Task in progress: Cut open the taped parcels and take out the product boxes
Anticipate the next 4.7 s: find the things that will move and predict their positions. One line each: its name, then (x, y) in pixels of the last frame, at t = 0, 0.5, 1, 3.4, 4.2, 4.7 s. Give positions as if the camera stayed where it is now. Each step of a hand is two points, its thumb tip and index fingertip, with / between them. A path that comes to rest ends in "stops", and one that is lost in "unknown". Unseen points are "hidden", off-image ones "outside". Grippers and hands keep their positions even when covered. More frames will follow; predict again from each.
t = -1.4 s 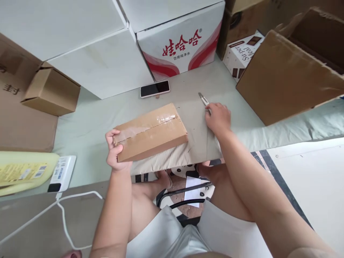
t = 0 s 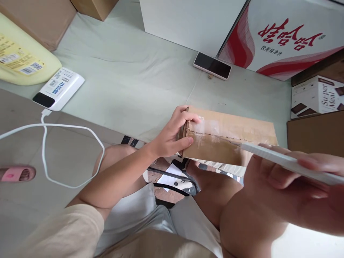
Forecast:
taped brown cardboard parcel: (228, 138) (230, 140) (226, 139) (235, 128) stops
white utility knife: hidden (268, 168) (286, 171) hidden hidden hidden

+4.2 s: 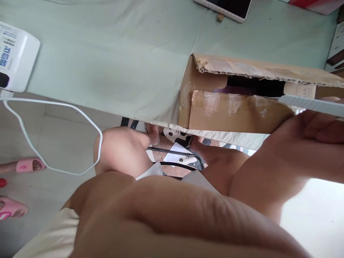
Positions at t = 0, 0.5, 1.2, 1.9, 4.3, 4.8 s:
taped brown cardboard parcel: (247, 95) (247, 95) (201, 103) (181, 74) (191, 69) (175, 78)
white utility knife: hidden hidden outside (270, 77) (246, 85) (246, 85)
pink product box: hidden hidden (249, 83) (249, 83) (248, 69) (208, 73)

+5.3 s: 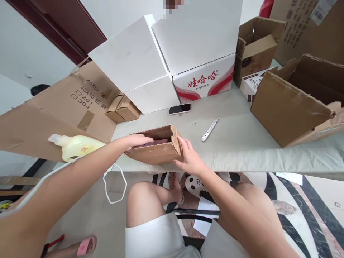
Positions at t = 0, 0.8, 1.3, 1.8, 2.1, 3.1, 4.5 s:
taped brown cardboard parcel: (154, 145) (157, 146) (176, 139) (164, 128) (136, 127) stops
pink product box: (157, 142) (165, 141) (150, 130) (138, 182) (145, 173) (176, 130) (313, 183)
left hand: (158, 143)/(151, 146) (164, 147)/(156, 143) (137, 125)/(117, 124) (117, 172)/(121, 160) (127, 165)/(131, 158) (168, 135)/(167, 124) (186, 147)/(179, 148)
right hand: (175, 161)/(177, 137) (173, 163)/(178, 139) (177, 155)/(193, 123) (170, 145)/(184, 123) (157, 137)/(157, 137) (176, 138)/(183, 126) (324, 198)/(325, 191)

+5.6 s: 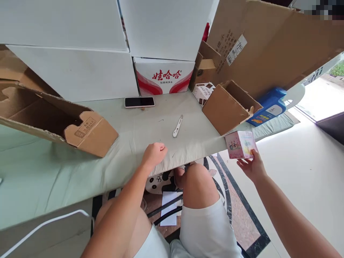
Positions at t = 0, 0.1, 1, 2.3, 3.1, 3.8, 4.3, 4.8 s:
pink product box: (241, 145) (241, 144) (252, 129) (232, 107) (219, 95) (208, 87) (205, 84) (199, 85)
left hand: (163, 149)/(157, 152) (164, 151)/(158, 154) (165, 148)/(162, 156) (167, 147)/(162, 154) (166, 148)/(158, 157) (169, 147)/(163, 158) (165, 152)/(162, 162) (171, 156)/(169, 158)
right hand: (250, 149)/(247, 150) (249, 148)/(245, 150) (240, 138)/(241, 135) (223, 110)/(226, 111) (213, 98)/(218, 99) (205, 89)/(210, 90) (199, 95)/(204, 92) (103, 139)/(69, 125)

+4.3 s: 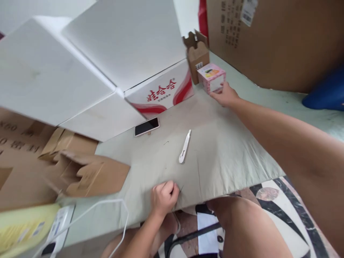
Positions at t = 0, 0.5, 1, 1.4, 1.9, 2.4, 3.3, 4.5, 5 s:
taped brown cardboard parcel: (89, 176) (75, 186) (144, 137) (234, 107) (224, 76) (215, 63) (210, 68) stops
pink product box: (212, 78) (190, 93) (190, 93) (190, 93) hidden hidden hidden hidden hidden
taped brown cardboard parcel: (75, 143) (75, 143) (75, 143) (75, 143) (75, 143) (75, 143) (75, 143) (77, 148) (97, 179)
left hand: (173, 183)/(172, 195) (180, 189)/(181, 189) (178, 188)/(180, 187) (176, 186)/(178, 187) (173, 183)/(172, 192) (172, 180)/(170, 194) (172, 182)/(172, 194) (99, 209)/(91, 220) (64, 208)/(64, 206)
right hand: (209, 95)/(219, 85) (102, 188)/(78, 181) (166, 153)/(177, 149) (244, 119)/(270, 115) (229, 95)/(251, 82) (216, 82)/(219, 91) (207, 91)/(211, 85) (66, 164)/(70, 153) (82, 193)/(94, 177)

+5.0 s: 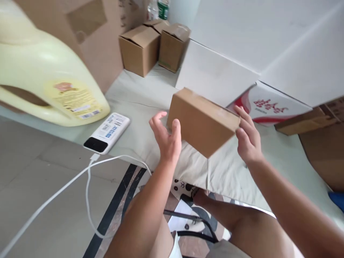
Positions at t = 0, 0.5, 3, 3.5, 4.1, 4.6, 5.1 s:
white utility knife: hidden (256, 155) (300, 177) (283, 169) stops
taped brown cardboard parcel: (203, 122) (227, 155) (270, 184) (275, 183) (260, 187) (300, 208) (303, 204)
yellow snack box: hidden hidden (262, 167) (283, 181) (261, 184) (269, 198) (326, 185)
left hand: (178, 121)/(172, 117) (225, 135)/(224, 130) (275, 194)/(258, 169) (268, 192)/(253, 167) (279, 180)/(275, 170) (274, 211)/(265, 192) (342, 192)/(330, 167)
right hand: (232, 130)/(220, 121) (254, 159)/(249, 154) (301, 181)/(300, 175) (331, 208)/(302, 193) (284, 219)/(276, 200) outside/(312, 229) (309, 227)/(323, 221)

